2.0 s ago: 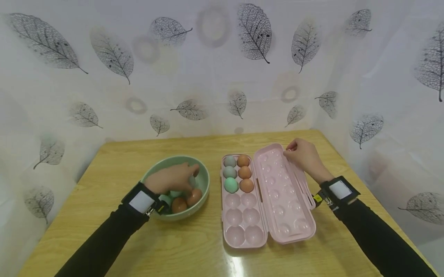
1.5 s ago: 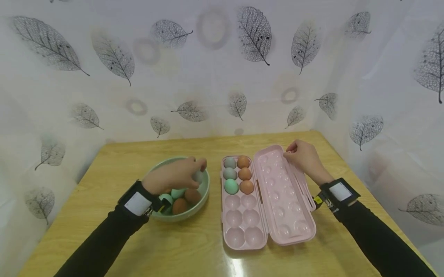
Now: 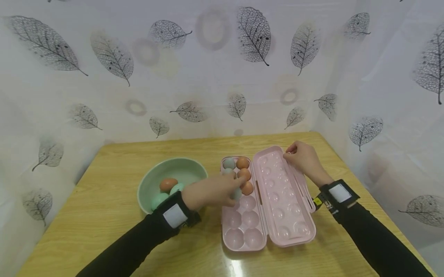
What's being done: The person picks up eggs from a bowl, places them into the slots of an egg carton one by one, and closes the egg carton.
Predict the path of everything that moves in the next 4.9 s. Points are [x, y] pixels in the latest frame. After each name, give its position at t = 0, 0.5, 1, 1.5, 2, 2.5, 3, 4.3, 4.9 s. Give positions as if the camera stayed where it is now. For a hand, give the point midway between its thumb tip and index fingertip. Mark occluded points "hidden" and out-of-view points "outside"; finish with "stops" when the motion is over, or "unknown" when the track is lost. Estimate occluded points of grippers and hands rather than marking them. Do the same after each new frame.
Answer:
grey-green egg: [235, 195] [235, 204] [235, 204] [235, 205] [232, 203] stops
brown egg: [190, 192] [190, 192] [190, 192] [190, 192] [190, 192] [190, 192] [190, 192] [191, 185] [190, 175]
left hand: [239, 194] [240, 198] [241, 198] [240, 199] [234, 188] [224, 180] [198, 176] [196, 191] [195, 179]

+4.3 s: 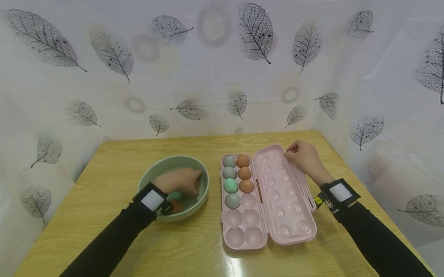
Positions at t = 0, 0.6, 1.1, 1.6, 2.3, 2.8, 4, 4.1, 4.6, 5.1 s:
brown egg: [195, 185] [195, 175] [199, 171] [217, 173] [244, 184] [251, 188] [250, 202] [250, 203] [250, 203] [248, 200]
left hand: [196, 190] [196, 177] [200, 173] [219, 175] [246, 182] [252, 188] [255, 200] [254, 200] [253, 200] [247, 191]

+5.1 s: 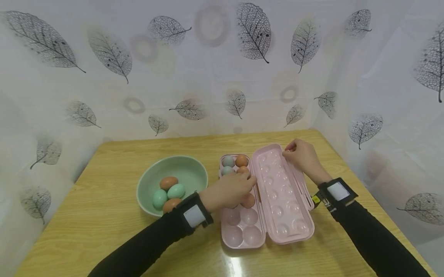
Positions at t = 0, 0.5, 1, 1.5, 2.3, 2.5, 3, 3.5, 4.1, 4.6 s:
brown egg: [169, 183] [169, 183] [169, 183] hidden hidden hidden [170, 188] [173, 183] [179, 176] [188, 168]
left hand: [246, 190] [244, 186] [222, 176] [202, 170] [170, 183] [167, 185] [169, 188] [174, 179] [180, 174] [188, 173]

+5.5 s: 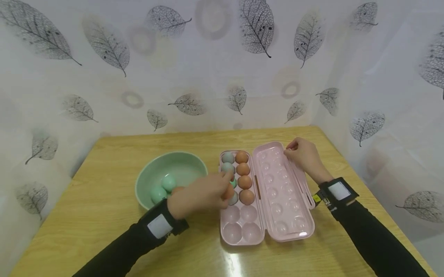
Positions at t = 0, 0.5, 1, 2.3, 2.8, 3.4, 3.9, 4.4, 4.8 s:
brown egg: [228, 192] [235, 207] [234, 214] stops
left hand: [226, 194] [237, 208] [234, 216] [236, 215] [234, 203] [212, 176] [192, 169] [180, 171] [172, 185]

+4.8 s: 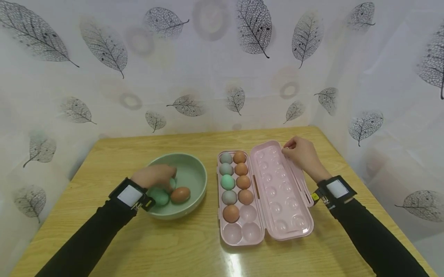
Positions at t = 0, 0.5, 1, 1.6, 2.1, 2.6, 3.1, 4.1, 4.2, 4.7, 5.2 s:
pale mint egg: [171, 183] [172, 184] [174, 182] [178, 178] [185, 175] [200, 179] [227, 193] [248, 210] [248, 211] [250, 214] [250, 215]
left hand: [171, 187] [172, 189] [175, 187] [181, 179] [187, 177] [202, 182] [230, 196] [250, 210] [250, 210] [251, 211] [251, 214]

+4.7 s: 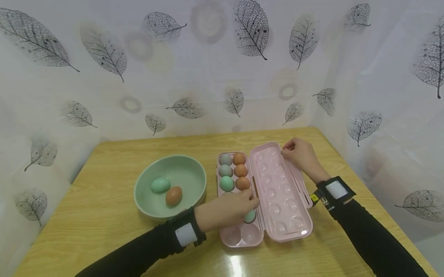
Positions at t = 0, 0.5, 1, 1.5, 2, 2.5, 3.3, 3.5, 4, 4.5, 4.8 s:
left hand: [250, 212] [250, 215] [251, 216] [246, 208] [242, 196] [206, 178] [181, 182] [175, 192] [169, 201] [172, 198] [176, 191]

